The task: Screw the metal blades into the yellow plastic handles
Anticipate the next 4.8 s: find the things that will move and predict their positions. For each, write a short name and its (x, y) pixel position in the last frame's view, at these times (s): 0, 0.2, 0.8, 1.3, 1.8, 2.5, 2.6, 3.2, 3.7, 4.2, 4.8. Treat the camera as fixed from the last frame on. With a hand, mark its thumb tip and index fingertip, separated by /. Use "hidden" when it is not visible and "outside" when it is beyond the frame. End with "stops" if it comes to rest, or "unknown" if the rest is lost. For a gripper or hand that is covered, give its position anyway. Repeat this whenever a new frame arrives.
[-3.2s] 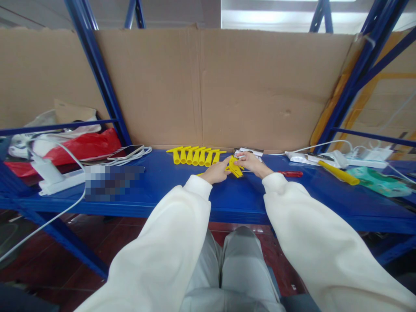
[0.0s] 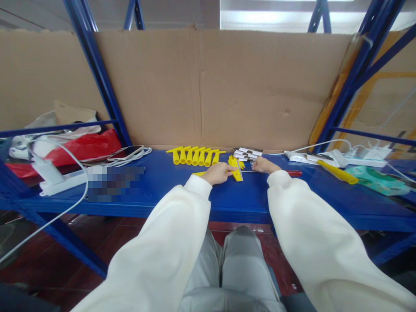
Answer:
left hand: (231, 173)/(236, 170) (231, 173)/(237, 170) (232, 174)/(237, 170) (232, 174)/(238, 172) (232, 174)/(237, 172) (232, 174)/(237, 172) (232, 174)/(237, 172) (232, 174)/(238, 172) (230, 171)/(234, 165) (227, 170)/(231, 160) (227, 169)/(231, 164)
right hand: (250, 169)/(250, 169) (250, 168)/(250, 170) (247, 162)/(244, 165) (236, 160)/(235, 163) (236, 164)/(236, 165) (236, 164)/(235, 165) (235, 163)/(235, 165) (236, 163)/(234, 165) (230, 170)/(233, 168) (229, 167)/(233, 166) (260, 165)/(255, 167)

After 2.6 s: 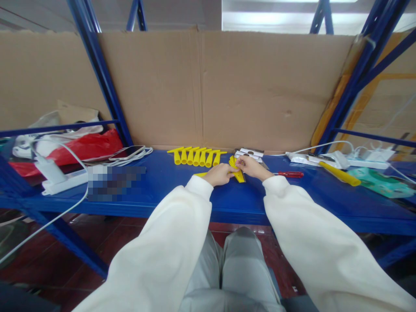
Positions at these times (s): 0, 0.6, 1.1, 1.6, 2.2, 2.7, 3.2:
left hand: (233, 175)/(238, 173) (233, 175)/(239, 172) (231, 172)/(235, 166) (228, 171)/(232, 160) (228, 170)/(232, 164) (229, 173)/(231, 170) (229, 174)/(231, 171)
right hand: (236, 164)/(236, 165) (237, 164)/(235, 166) (231, 170)/(234, 169) (230, 168)/(234, 167) (262, 166)/(256, 168) stops

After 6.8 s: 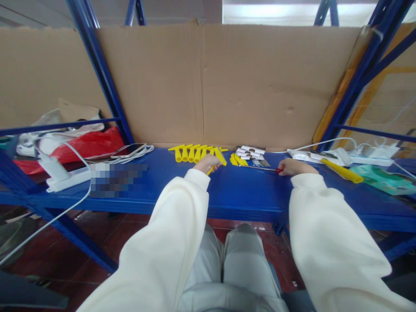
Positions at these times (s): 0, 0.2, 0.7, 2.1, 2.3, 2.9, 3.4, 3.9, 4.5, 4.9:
red-handled screwdriver: hidden (275, 170) (269, 165) (265, 165) (265, 165) (263, 168) stops

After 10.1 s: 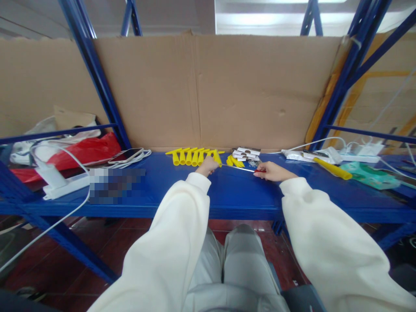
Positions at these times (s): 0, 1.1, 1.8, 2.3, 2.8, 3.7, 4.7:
right hand: (250, 174)/(258, 175) (250, 177)/(257, 173) (251, 174)/(257, 176) (252, 175)/(258, 173) (254, 174)/(258, 174) (255, 173)/(259, 173) (257, 167)/(256, 169)

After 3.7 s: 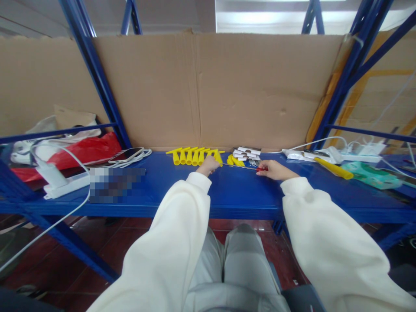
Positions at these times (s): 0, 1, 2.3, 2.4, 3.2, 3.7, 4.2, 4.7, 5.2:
yellow plastic scraper handle with blade: (215, 161) (220, 166) (224, 166) (225, 166) (226, 166) (227, 166) (226, 165) (228, 164) (226, 156)
red-handled screwdriver: (258, 170) (263, 169) (268, 169) stops
left hand: (218, 166)/(219, 165) (222, 169)/(223, 160) (225, 166)/(230, 159) (226, 166)/(230, 160) (227, 167)/(232, 160) (227, 167)/(233, 161) (226, 166)/(231, 160) (226, 171)/(235, 161) (224, 162)/(231, 150)

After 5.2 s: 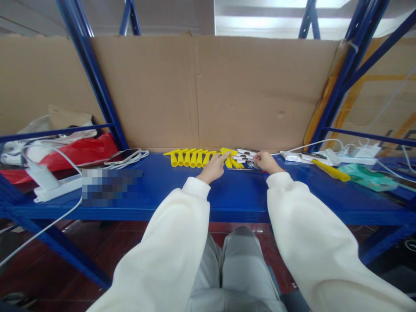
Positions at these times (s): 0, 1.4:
yellow plastic scraper handle with blade: (224, 158) (223, 174)
left hand: (222, 164)/(230, 152) (230, 169)/(229, 156)

